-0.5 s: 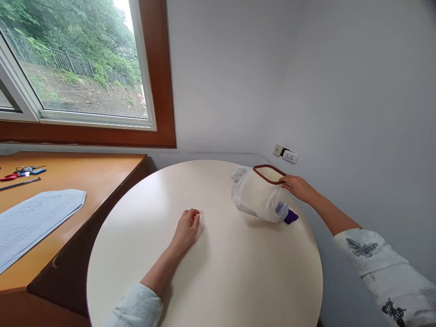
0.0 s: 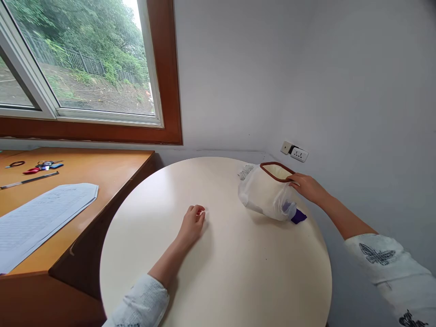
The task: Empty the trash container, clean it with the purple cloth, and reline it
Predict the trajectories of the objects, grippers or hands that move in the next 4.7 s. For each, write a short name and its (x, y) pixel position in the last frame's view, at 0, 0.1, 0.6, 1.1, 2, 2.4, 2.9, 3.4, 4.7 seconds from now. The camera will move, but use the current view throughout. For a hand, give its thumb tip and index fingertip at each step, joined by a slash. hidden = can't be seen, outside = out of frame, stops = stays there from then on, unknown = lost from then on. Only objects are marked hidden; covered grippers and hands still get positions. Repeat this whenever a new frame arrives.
left hand: (204, 212)/(206, 212) (204, 212)/(207, 213) (200, 213)/(208, 214) (202, 212)/(207, 214) (204, 216)/(209, 217) (211, 223)/(214, 216) (214, 234)/(214, 212) stops
right hand: (292, 183)/(285, 180) (293, 184)/(285, 178) (247, 209)/(240, 210) (228, 231)/(222, 215) (227, 231)/(221, 216) unknown

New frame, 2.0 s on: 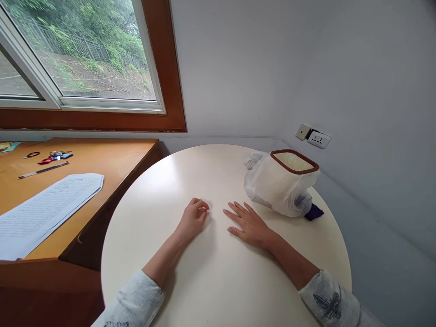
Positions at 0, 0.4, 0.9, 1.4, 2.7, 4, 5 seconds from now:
left hand: (204, 211)/(209, 212) (211, 219)/(215, 211) (215, 232)/(215, 206) (218, 233)/(216, 206) (218, 232)/(215, 207) (195, 221)/(198, 222) (187, 239)/(191, 242)

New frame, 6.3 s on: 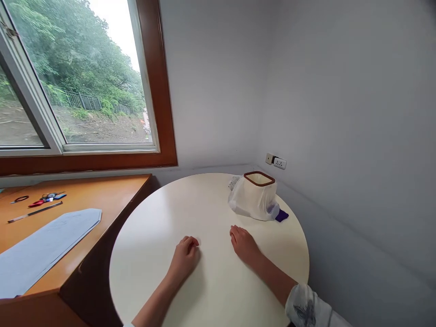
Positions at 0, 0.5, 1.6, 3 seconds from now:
small yellow trash container: (258, 193) (258, 193) (258, 179) (216, 198)
brown container rim: (260, 178) (260, 178) (261, 163) (217, 181)
white plastic liner bag: (254, 201) (254, 201) (251, 185) (213, 209)
left hand: (193, 246)/(198, 248) (201, 216)/(202, 219) (201, 216)/(203, 219) (188, 207)/(186, 197)
right hand: (235, 235)/(230, 237) (254, 195)/(248, 195) (267, 172)/(266, 172) (225, 191)/(222, 190)

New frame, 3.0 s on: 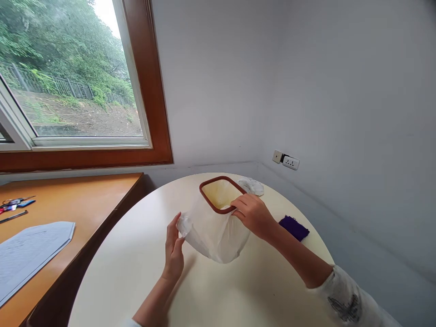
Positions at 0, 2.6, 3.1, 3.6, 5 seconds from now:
small yellow trash container: (221, 213) hidden (207, 230) (205, 229) (215, 232)
brown container rim: (223, 194) (204, 188) (255, 199) (255, 208) (261, 217)
white plastic liner bag: (217, 232) hidden (213, 246) (212, 245) (217, 257)
right hand: (235, 209)/(231, 208) (209, 212)/(205, 217) (246, 217)/(243, 214) (247, 220)/(245, 221) (237, 230)/(232, 229)

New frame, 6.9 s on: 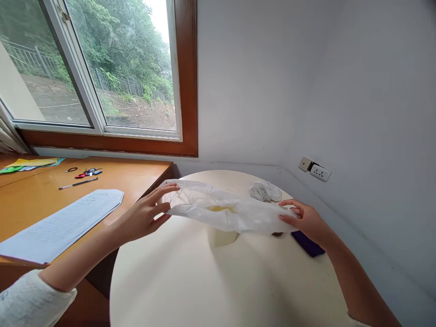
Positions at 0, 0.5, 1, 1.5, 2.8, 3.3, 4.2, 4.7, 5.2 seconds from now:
small yellow trash container: (223, 233) (223, 233) (223, 233) (223, 233) (223, 233) (223, 233) (223, 233) (223, 233) (229, 210)
white plastic liner bag: (228, 211) (236, 216) (196, 246) (176, 252) (199, 251) (180, 240) (164, 231) stops
left hand: (170, 213)/(173, 215) (195, 216)/(204, 192) (181, 229)/(188, 224) (155, 238)/(167, 227) (198, 265)/(195, 271) unknown
right hand: (281, 217)/(280, 205) (264, 222)/(265, 215) (237, 240)/(235, 231) (226, 214)/(222, 208) (251, 205)/(232, 199) (249, 189)/(245, 180) (248, 230)/(244, 219) (248, 235)/(242, 222) (243, 241)/(235, 222)

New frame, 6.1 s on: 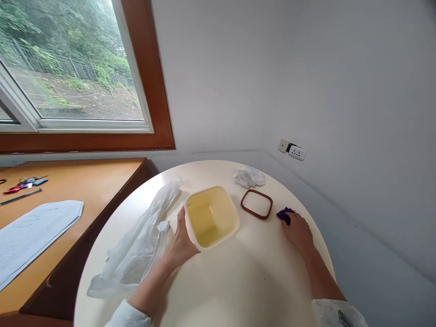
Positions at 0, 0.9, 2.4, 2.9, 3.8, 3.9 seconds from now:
small yellow trash container: (211, 217) (201, 224) (207, 224) (206, 226) (212, 236) (211, 236)
purple cloth: (287, 215) (276, 210) hidden (207, 218) (210, 240) (209, 238)
left hand: (209, 244)/(187, 202) (209, 246)/(187, 204) (207, 246)/(188, 206) (208, 246)/(189, 207) (210, 249)/(196, 213) (210, 248)/(195, 213)
right hand: (285, 220)/(287, 213) (280, 207)/(280, 199) unknown

